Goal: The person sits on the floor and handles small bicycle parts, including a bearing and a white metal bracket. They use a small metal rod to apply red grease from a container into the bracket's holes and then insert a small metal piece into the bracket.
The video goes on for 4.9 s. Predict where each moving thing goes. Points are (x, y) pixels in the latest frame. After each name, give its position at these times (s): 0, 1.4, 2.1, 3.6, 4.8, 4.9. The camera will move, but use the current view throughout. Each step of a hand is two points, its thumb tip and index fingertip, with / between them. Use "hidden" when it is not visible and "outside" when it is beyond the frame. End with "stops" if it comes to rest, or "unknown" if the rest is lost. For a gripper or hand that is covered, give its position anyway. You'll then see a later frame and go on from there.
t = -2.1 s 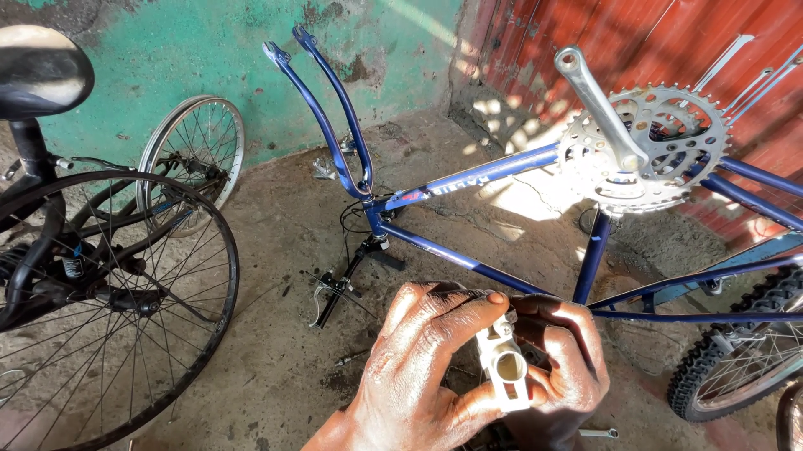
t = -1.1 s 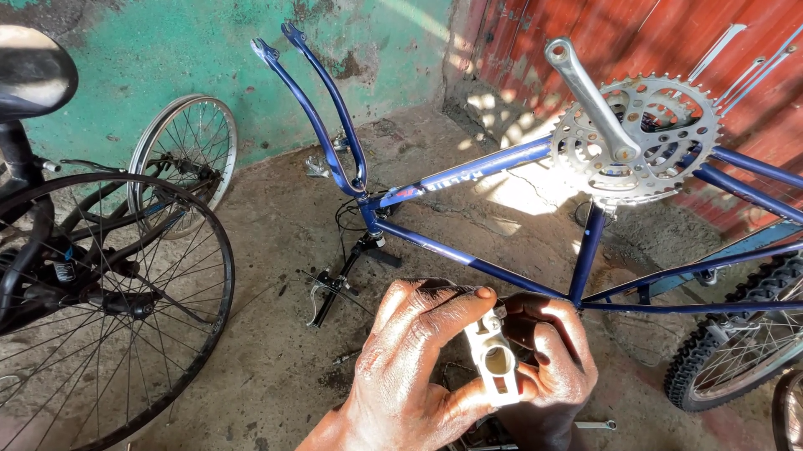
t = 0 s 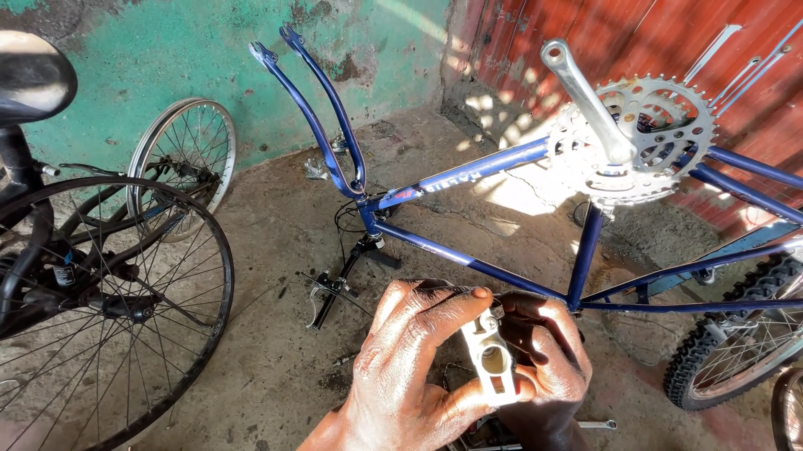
white metal pedal bracket: (491, 357) (405, 273) (388, 247) (477, 324) (536, 321) (546, 336)
thin grease applicator rod: hidden (524, 268) hidden (513, 312) hidden hidden
left hand: (528, 387)/(485, 305) (432, 279)/(393, 232) (402, 248)/(375, 215) (505, 347)/(467, 300) (548, 297)/(538, 314) (558, 322)/(545, 331)
right hand: (465, 348)/(491, 323) (533, 296)/(537, 299) (485, 395)/(498, 397) (539, 333)/(527, 323) (656, 430)/(656, 425) outside

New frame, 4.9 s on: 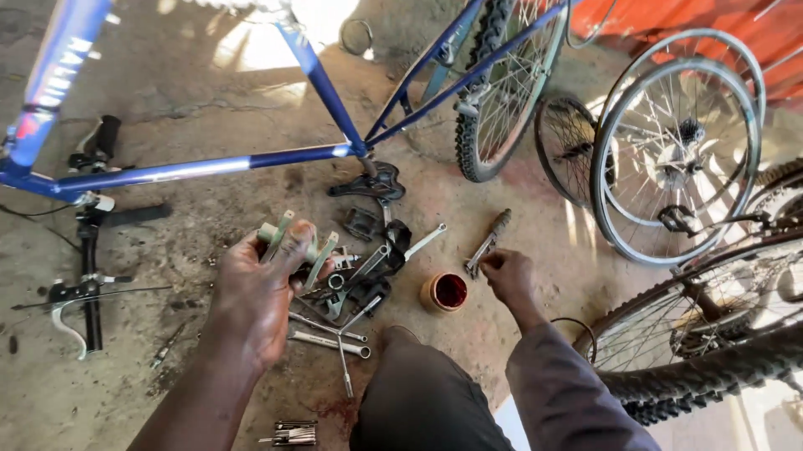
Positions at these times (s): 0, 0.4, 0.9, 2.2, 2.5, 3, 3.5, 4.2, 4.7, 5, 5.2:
white metal pedal bracket: (296, 248) (319, 250) (316, 248) (280, 261) (285, 262) (286, 262) (279, 262) (286, 265) (315, 269) (316, 263) (313, 263)
thin grease applicator rod: hidden (471, 289) (465, 292) (471, 292) (470, 292) (469, 295) (475, 297) (469, 296) (465, 296) (464, 288) (462, 272)
left hand: (296, 226)/(296, 240) (333, 252)/(323, 248) (330, 251)/(320, 247) (295, 263)/(279, 252) (301, 267)/(287, 257) (302, 268)/(289, 258) (297, 267)/(283, 258) (303, 271)/(287, 258) (334, 277)/(311, 272) (332, 278)/(312, 269) (329, 282)/(313, 266)
right hand: (481, 266)/(481, 263) (483, 294)/(479, 295) (478, 297)/(475, 297) (481, 297)/(481, 299) (480, 298)/(478, 300) (478, 299)/(478, 301) (485, 299)/(484, 302) (480, 299)/(478, 300) (475, 300)/(474, 301) (477, 294)/(477, 293) (481, 279)/(475, 282)

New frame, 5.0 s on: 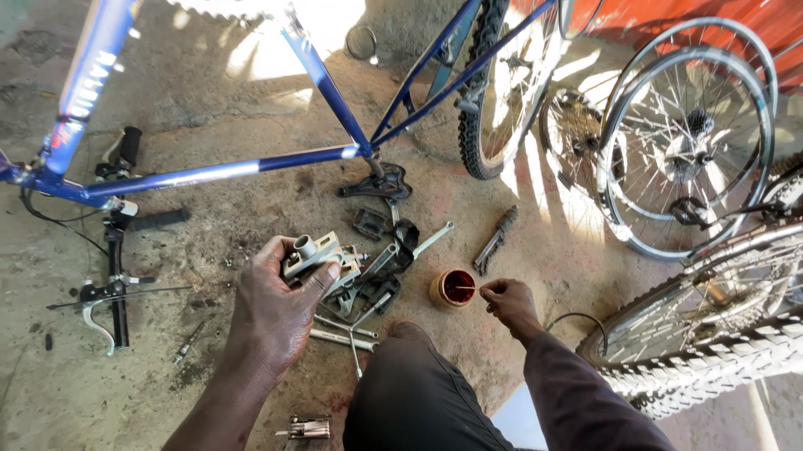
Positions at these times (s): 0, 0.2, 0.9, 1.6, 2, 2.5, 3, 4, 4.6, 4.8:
white metal pedal bracket: (319, 259) (317, 260) outside outside outside outside outside outside outside outside
thin grease applicator rod: (469, 288) (465, 271) hidden outside outside outside outside outside outside outside
left hand: (335, 274)/(315, 266) (332, 278)/(317, 263) outside outside outside outside outside outside outside outside
right hand: (482, 294)/(483, 293) (485, 277)/(480, 281) unknown

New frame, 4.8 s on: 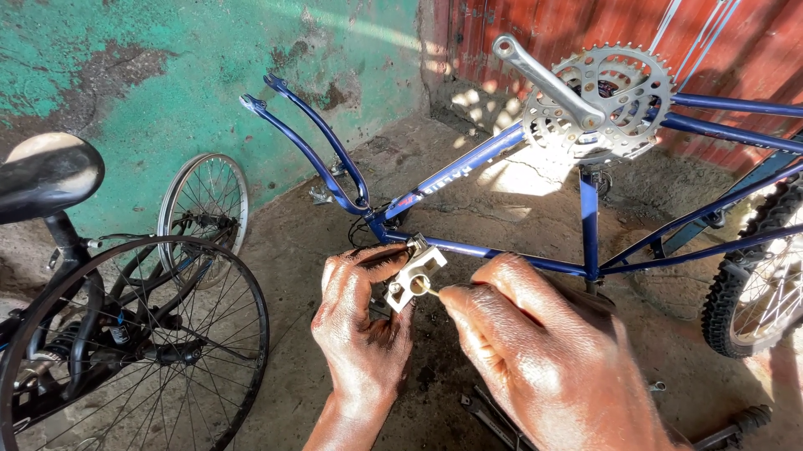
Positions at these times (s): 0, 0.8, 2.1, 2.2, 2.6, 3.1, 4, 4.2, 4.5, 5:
white metal pedal bracket: (415, 277) (409, 272) (401, 259) (402, 258) (425, 276) (431, 281) (411, 267) (397, 271) (402, 274) (418, 283)
thin grease applicator rod: (430, 291) (435, 287) (496, 216) (480, 224) (467, 220) (441, 231) (464, 226) (446, 285) (432, 300) (438, 302)
left hand: (418, 299)/(406, 273) (418, 290)/(398, 269) (420, 282)/(393, 238) (418, 284)/(392, 238) (457, 301)/(429, 249) (468, 317)/(451, 244) (444, 284)/(406, 234) (421, 278)/(392, 245) (426, 280)/(397, 252) (441, 289)/(411, 257)
right hand: (467, 319)/(453, 302) (491, 317)/(485, 308) (512, 265)/(495, 248) (502, 273)/(489, 255) (488, 269)/(478, 261) (478, 271)/(466, 269) (514, 259)/(510, 241) (501, 313)/(498, 293) (471, 327)/(473, 308) (471, 322)/(460, 308)

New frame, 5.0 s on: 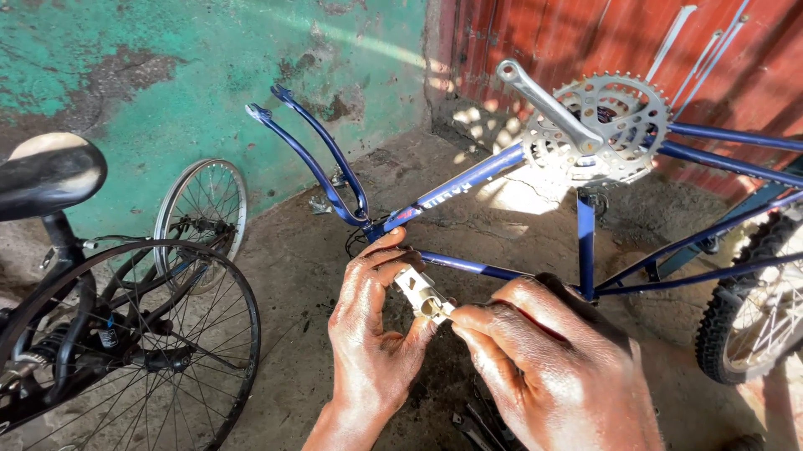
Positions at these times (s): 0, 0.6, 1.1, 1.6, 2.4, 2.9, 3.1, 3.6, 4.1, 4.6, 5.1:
white metal pedal bracket: (424, 296) (428, 296) (430, 297) (429, 296) (428, 295) (431, 295) (428, 293) (430, 293) (434, 296) (437, 296) (445, 290)
thin grease applicator rod: (444, 314) (449, 316) (457, 309) (454, 308) (454, 305) (452, 312) (449, 309) (452, 307) (456, 310) (462, 310) (501, 285)
left hand: (446, 302)/(418, 270) (446, 307)/(424, 273) (448, 310)/(429, 274) (448, 308)/(428, 277) (445, 309)/(426, 278) (449, 310)/(431, 275) (446, 309)/(428, 277) (447, 311)/(430, 277) (448, 315)/(433, 277) (453, 312)/(435, 277) (477, 306)/(443, 272)
right hand: (476, 336)/(466, 322) (480, 338)/(464, 317) (489, 334)/(473, 313) (480, 324)/(470, 303) (482, 328)/(470, 305) (483, 341)/(464, 321) (482, 331)/(474, 311) (486, 335)/(480, 313) (494, 342)/(482, 321) (492, 338)/(488, 320) (544, 282)/(537, 279)

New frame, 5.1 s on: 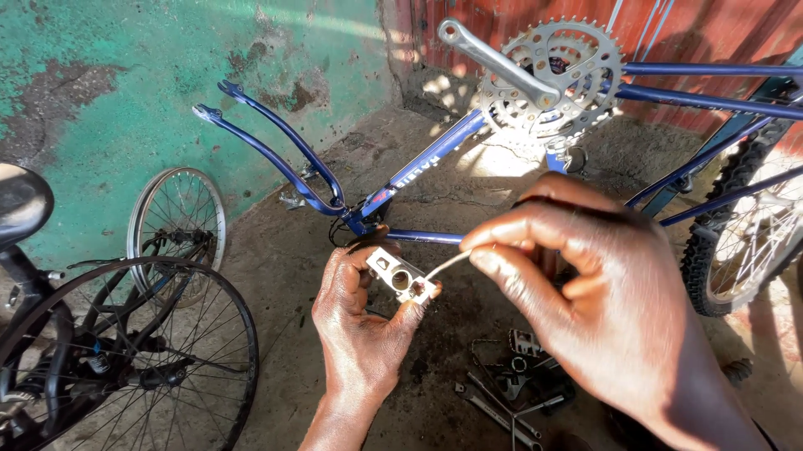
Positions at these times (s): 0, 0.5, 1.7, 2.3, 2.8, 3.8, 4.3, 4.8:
white metal pedal bracket: (401, 277) (487, 285) (528, 296) (558, 303) (561, 304) (562, 301) (423, 252) (308, 274)
thin grease applicator rod: (443, 267) (527, 227) hidden (648, 408) (649, 416) (654, 395) (545, 244) (369, 276)
left hand: (436, 289)/(398, 259) (513, 301)/(502, 280) (558, 305)/(531, 296) (568, 317)/(558, 301) (572, 317)/(561, 300) (571, 316)/(561, 297) (435, 269)/(423, 245) (321, 289)/(293, 279)
right hand: (485, 259)/(477, 256) (559, 244)/(545, 238) (686, 380)/(686, 378) (666, 415)/(660, 413) (668, 420)/(662, 421) (673, 402)/(671, 403) (581, 256)/(567, 248) (416, 284)/(401, 281)

